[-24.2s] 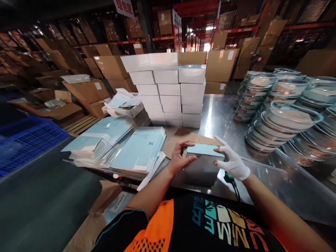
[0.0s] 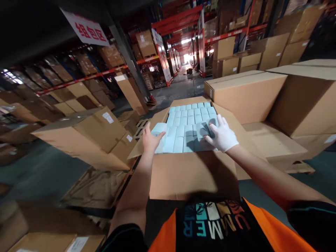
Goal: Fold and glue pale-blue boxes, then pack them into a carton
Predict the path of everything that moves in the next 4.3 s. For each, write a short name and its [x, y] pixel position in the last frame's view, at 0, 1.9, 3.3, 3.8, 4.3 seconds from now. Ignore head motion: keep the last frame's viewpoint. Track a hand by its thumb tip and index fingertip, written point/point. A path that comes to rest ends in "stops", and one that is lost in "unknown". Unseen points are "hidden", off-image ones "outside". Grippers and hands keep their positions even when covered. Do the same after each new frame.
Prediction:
pale-blue box: [159, 137] [159, 144] hidden hidden hidden
large open cardboard carton: [190, 150] [190, 150] [183, 156] [187, 154] [185, 140]
left hand: [163, 133]/[149, 123] [216, 151]/[212, 142] [145, 149]/[147, 145] [153, 168]/[151, 162] [169, 157]/[162, 144]
right hand: [205, 136]/[207, 126] [207, 124]/[211, 123] [247, 177]/[244, 179] [207, 141]/[208, 132] [210, 141]/[211, 139]

